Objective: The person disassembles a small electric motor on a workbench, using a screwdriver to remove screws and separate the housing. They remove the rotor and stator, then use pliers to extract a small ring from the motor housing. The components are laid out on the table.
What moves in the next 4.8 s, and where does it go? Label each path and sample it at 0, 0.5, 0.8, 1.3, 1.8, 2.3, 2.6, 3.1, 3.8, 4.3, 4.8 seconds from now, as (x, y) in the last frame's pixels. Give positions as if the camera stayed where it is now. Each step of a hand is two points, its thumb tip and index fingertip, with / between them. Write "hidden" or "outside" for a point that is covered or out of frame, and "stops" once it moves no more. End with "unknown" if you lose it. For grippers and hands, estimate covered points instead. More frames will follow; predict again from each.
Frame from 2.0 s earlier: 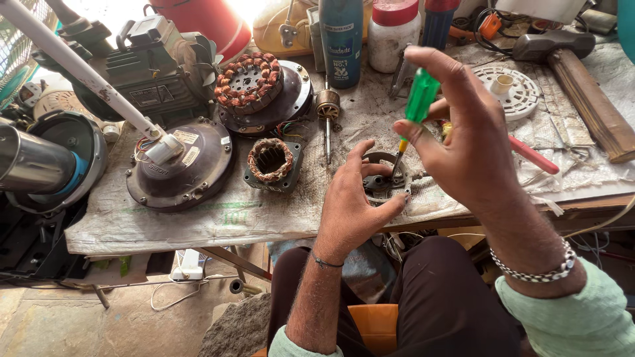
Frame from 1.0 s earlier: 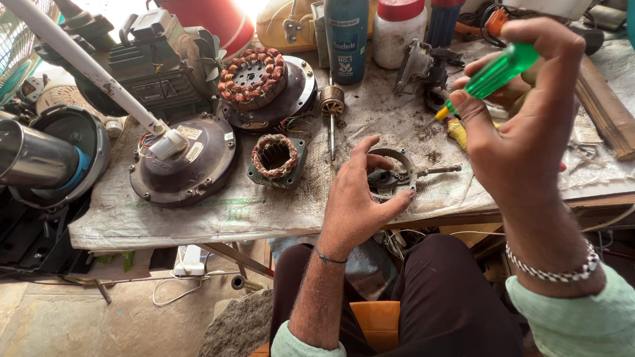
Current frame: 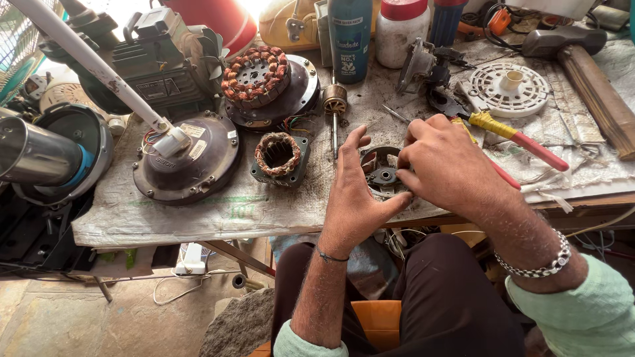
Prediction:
dark metal retainer plate: (385, 176) (385, 176) (385, 176) (385, 176) (384, 174) (387, 173) (415, 131) (404, 137) hidden hidden hidden
left hand: (415, 197)/(363, 126) (419, 193)/(366, 125) (418, 195)/(367, 127) (417, 196)/(367, 127) (416, 196)/(367, 126) (417, 195)/(367, 125) (417, 195)/(367, 125) (409, 198)/(365, 127) (403, 198)/(367, 125) (401, 200)/(366, 127) (408, 193)/(368, 130)
right hand: (401, 175)/(404, 167) (402, 176)/(404, 164) (403, 176)/(403, 165) (408, 160)/(410, 155) (390, 189)/(387, 164) (398, 185)/(395, 167) (415, 149)/(420, 125) (408, 141)/(414, 122) (396, 170)/(389, 155) (388, 188)/(382, 174) (398, 172)/(388, 159)

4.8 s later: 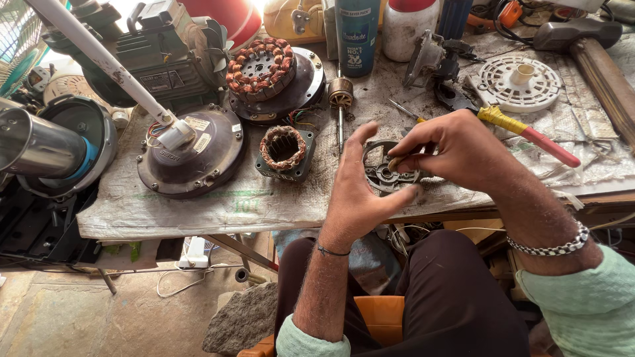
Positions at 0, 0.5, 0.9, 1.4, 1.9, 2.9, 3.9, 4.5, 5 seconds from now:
tan felt ring washer: (396, 163) (399, 156) (397, 154) (401, 159) (397, 158) (365, 147) (368, 142) (372, 141) (374, 142)
left hand: (414, 189)/(373, 125) (394, 168)/(395, 147) (381, 164)/(386, 149) (399, 169)/(397, 156) (398, 178)/(393, 161) (366, 155)/(365, 152) (373, 150)/(370, 148) (365, 149)/(367, 144) (366, 148)/(368, 144)
right hand: (403, 167)/(393, 154) (409, 157)/(401, 147) (407, 158)/(403, 149) (413, 162)/(406, 151) (406, 158)/(400, 149) (402, 170)/(402, 160) (397, 177)/(389, 170) (399, 171)/(395, 160) (401, 174)/(396, 164)

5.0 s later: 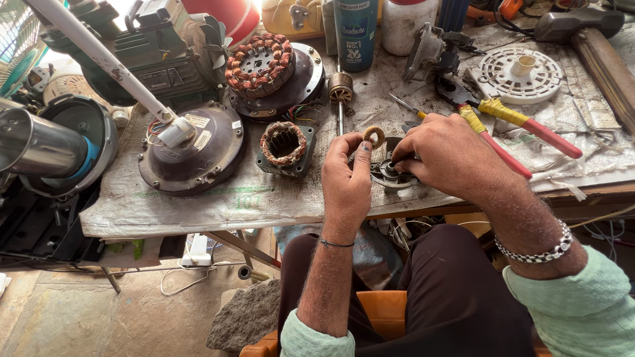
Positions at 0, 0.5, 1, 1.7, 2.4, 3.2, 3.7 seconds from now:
tan felt ring washer: (374, 137) (375, 137) (423, 115) hidden hidden (423, 109) (423, 109)
small round metal bushing: (393, 166) (391, 155) (387, 153) (381, 150) (380, 146) (372, 146) (365, 145)
left hand: (366, 143)/(368, 139) (366, 144)/(369, 140) (365, 155)/(366, 131) (379, 150)/(384, 135) (378, 150)/(381, 144) (369, 151)/(367, 139) (358, 147)/(362, 139)
right hand: (402, 169)/(396, 159) (397, 156)/(392, 145) (419, 114)/(429, 100) (399, 153)/(394, 134) (386, 153)/(401, 124) (422, 133)/(427, 124) (375, 175)/(387, 161)

